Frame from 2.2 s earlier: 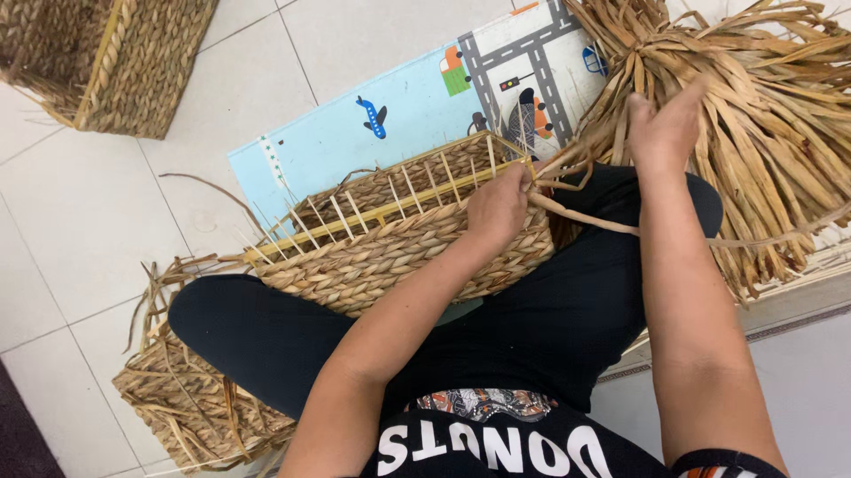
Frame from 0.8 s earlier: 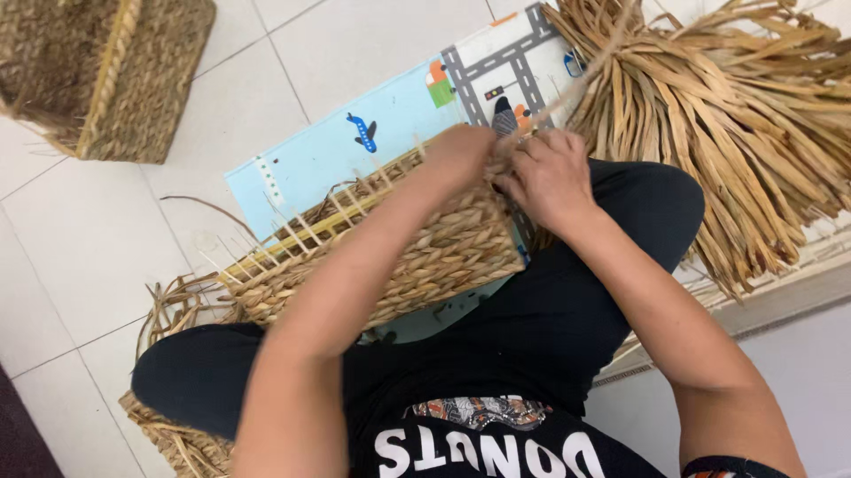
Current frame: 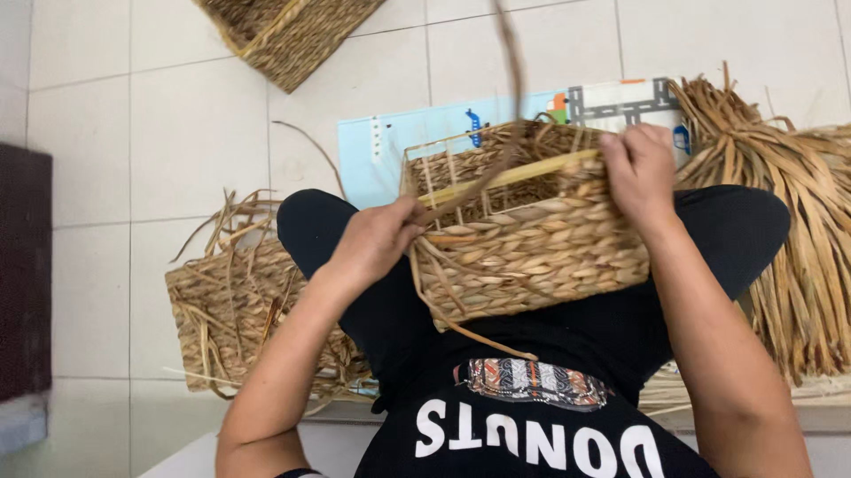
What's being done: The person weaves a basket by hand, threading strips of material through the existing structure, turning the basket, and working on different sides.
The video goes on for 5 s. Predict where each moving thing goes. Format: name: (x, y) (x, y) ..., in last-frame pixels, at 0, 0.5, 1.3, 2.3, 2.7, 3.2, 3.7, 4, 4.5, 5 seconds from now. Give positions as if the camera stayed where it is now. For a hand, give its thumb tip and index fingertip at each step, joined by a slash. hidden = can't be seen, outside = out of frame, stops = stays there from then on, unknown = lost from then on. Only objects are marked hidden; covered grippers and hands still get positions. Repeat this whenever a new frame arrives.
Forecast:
unfinished woven basket with yellow frame: (525, 226) (504, 192) (496, 192) (498, 189) (505, 192) (505, 190) (508, 188) (507, 188) (495, 188) (488, 190)
brown dried reed strip: (515, 113) (505, 124) (490, 143) (570, 176) (587, 171) (533, 140) (523, 284) (547, 287) (512, 286) (535, 299)
left hand: (420, 231)/(415, 219) (413, 222)/(408, 211) (412, 217)/(409, 216) (430, 213)/(429, 210) (439, 233)/(439, 217) (447, 222)/(437, 218) (435, 223)/(439, 213) (440, 213)/(441, 205) (446, 218)/(444, 217) (454, 209)/(448, 211)
right hand: (603, 140)/(618, 158) (586, 113)/(601, 128) (420, 235)/(424, 227) (446, 255)/(469, 226) (476, 207)/(469, 198) (472, 246)/(463, 233) (463, 221)/(461, 204) (460, 252)/(462, 242) (465, 220)/(456, 197) (491, 216)/(502, 218)

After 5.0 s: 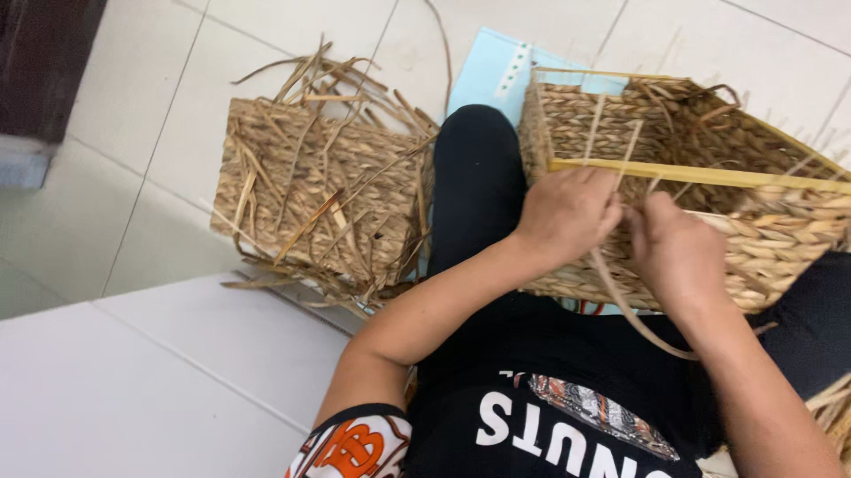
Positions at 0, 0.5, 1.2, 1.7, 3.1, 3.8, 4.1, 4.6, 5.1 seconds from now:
unfinished woven basket with yellow frame: (678, 197) (651, 211) (648, 203) (659, 203) (680, 197) (680, 197) (680, 197) (690, 198) (690, 198)
brown dried reed strip: (636, 323) (645, 321) (645, 321) (645, 321) (645, 321) (645, 321) (626, 314) (620, 318) (589, 277)
long golden dried reed strip: hidden hidden hidden hidden (652, 255) (662, 302) (802, 322) (829, 294) (817, 302)
left hand: (610, 197)/(601, 195) (564, 196)/(557, 177) (397, 234)/(398, 225) (412, 201)/(411, 190) (444, 229)/(450, 218) (535, 252)/(537, 247) (596, 231)/(592, 223) (580, 231)/(575, 226) (596, 195)/(597, 180)
right hand: (632, 220)/(644, 228) (743, 243)/(747, 241) (782, 270)/(769, 268) (777, 283)/(786, 271) unknown

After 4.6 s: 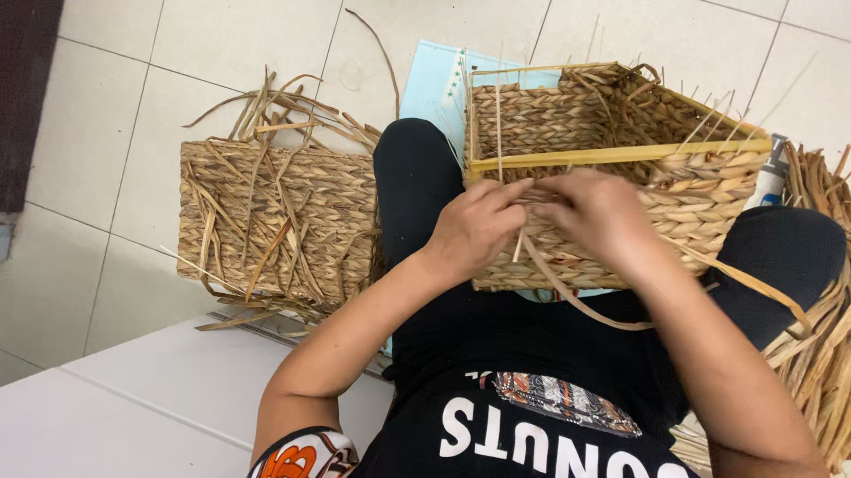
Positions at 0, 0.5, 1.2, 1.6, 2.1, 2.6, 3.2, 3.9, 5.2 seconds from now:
unfinished woven basket with yellow frame: (609, 179) (610, 179) (603, 184) (601, 183) (596, 187) (594, 185) (594, 187) (592, 185) (601, 175)
brown dried reed strip: (574, 300) (543, 264) (659, 146) (680, 178) (666, 180) (569, 268) (479, 277) (598, 183) hidden
long golden dried reed strip: (705, 259) (697, 268) (690, 293) stops
left hand: (517, 224)/(512, 220) (529, 186)/(529, 172) (536, 197)/(529, 194) (531, 193)/(531, 190) (529, 183)/(530, 178) (537, 183)/(536, 178) (527, 200)/(524, 186) (535, 190)/(538, 188) (280, 242)/(281, 243)
right hand: (537, 211)/(539, 187) (548, 276)/(556, 247) (546, 232)/(562, 232) (568, 200)/(563, 194) (575, 190)/(572, 179) (559, 183)/(562, 185) (557, 198)/(562, 191) (647, 173)/(733, 121) (658, 204)/(678, 198)

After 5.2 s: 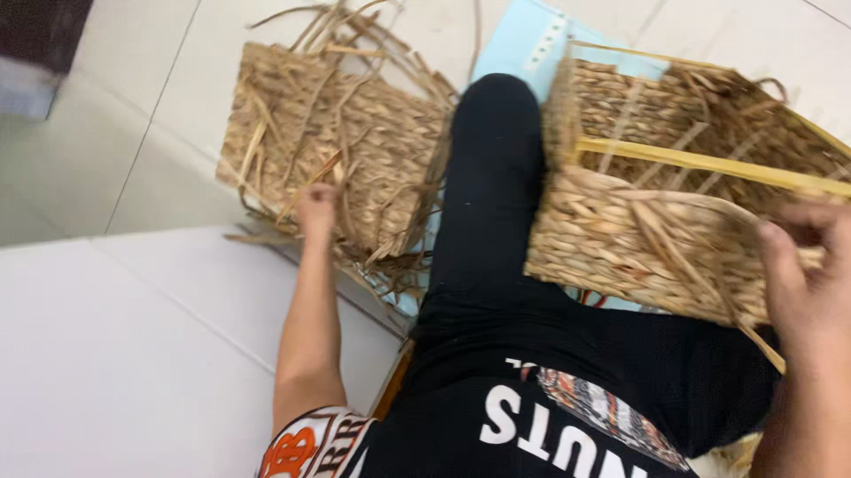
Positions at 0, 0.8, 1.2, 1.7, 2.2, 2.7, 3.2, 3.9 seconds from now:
unfinished woven basket with yellow frame: (691, 193) (680, 202) (681, 190) (681, 190) (681, 190) (681, 190) (681, 190) (663, 185)
long tan dried reed strip: hidden (307, 143) (313, 120) (561, 212) (608, 202) (683, 233) (702, 214) (771, 235)
left hand: (331, 182)/(331, 183) (315, 188)/(311, 190) (344, 151)/(345, 157) (439, 160)/(444, 157) (400, 127)/(402, 118) (483, 163)/(478, 170) (634, 200)/(631, 197) (616, 180)/(608, 177)
right hand: (759, 237)/(784, 236) (724, 258)/(736, 263) (640, 248)/(649, 245) (738, 289)/(704, 298) (645, 269)/(649, 259) (621, 264)/(638, 236) (690, 230)/(695, 215) (627, 190)/(633, 180)

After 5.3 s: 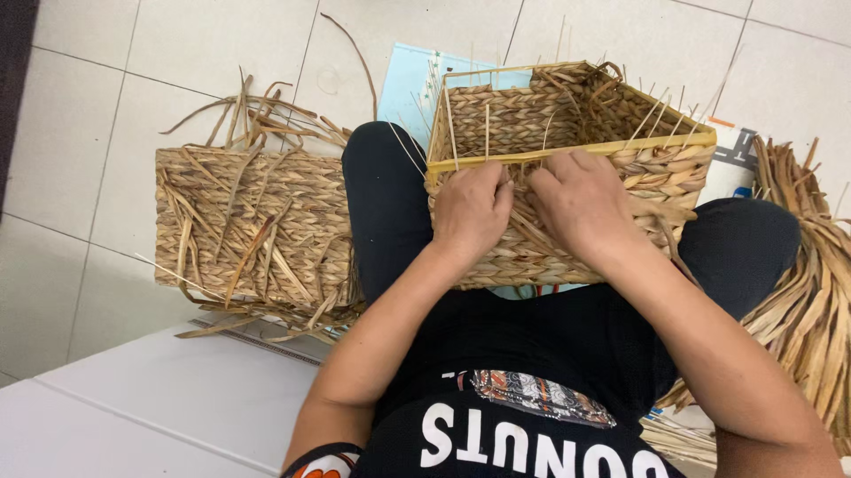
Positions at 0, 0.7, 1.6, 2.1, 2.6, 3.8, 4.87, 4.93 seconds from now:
long golden dried reed strip: hidden (663, 300) (683, 159) (669, 207) (662, 263) (702, 226) (592, 333) (579, 308)
long tan dried reed strip: (652, 210) (637, 226) hidden hidden hidden hidden hidden hidden
left hand: (512, 187)/(501, 193) (515, 186)/(505, 179) (522, 201)/(513, 195) (524, 201)/(517, 195) (508, 205)/(500, 195) (516, 218)/(512, 207) (523, 210)/(514, 206) (524, 212)/(514, 206)
right hand: (538, 197)/(538, 187) (538, 246)/(555, 233) (538, 222)/(550, 216) (536, 188)/(536, 182) (528, 213)/(519, 193) (519, 209)/(494, 201) (555, 124)/(543, 108) (549, 136)/(540, 123)

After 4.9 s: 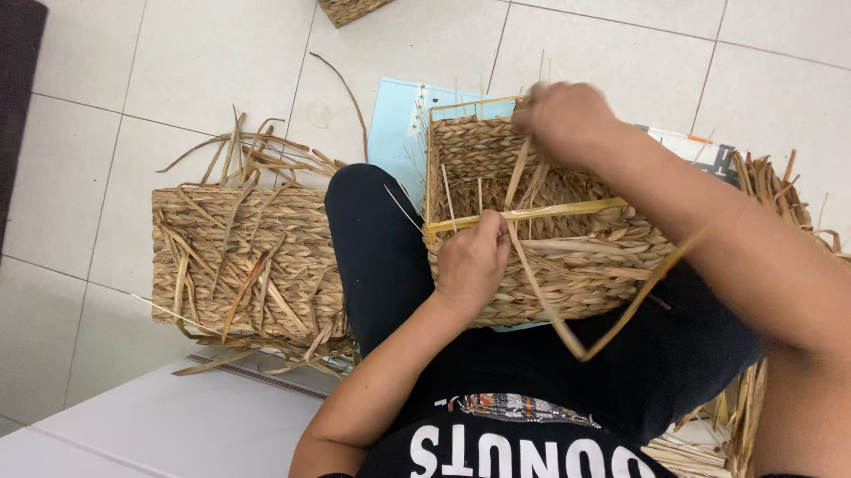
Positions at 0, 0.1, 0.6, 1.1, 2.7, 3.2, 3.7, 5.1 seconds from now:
unfinished woven basket with yellow frame: (548, 215) (548, 213) (547, 211) (550, 212) (554, 225) (557, 225) (559, 227) (563, 231)
long golden dried reed strip: (578, 352) (565, 328) (542, 150) (570, 111) (695, 263) (729, 223) (601, 255) (523, 333)
left hand: (508, 233)/(499, 229) (508, 235)/(498, 230) (507, 232)/(498, 231) (503, 229)/(501, 225) (512, 228)/(513, 219) (512, 235)/(513, 226) (527, 231)/(520, 223) (520, 245)/(522, 237)
right hand: (535, 151)/(524, 136) (531, 162)/(522, 150) (569, 139)/(568, 131) unknown

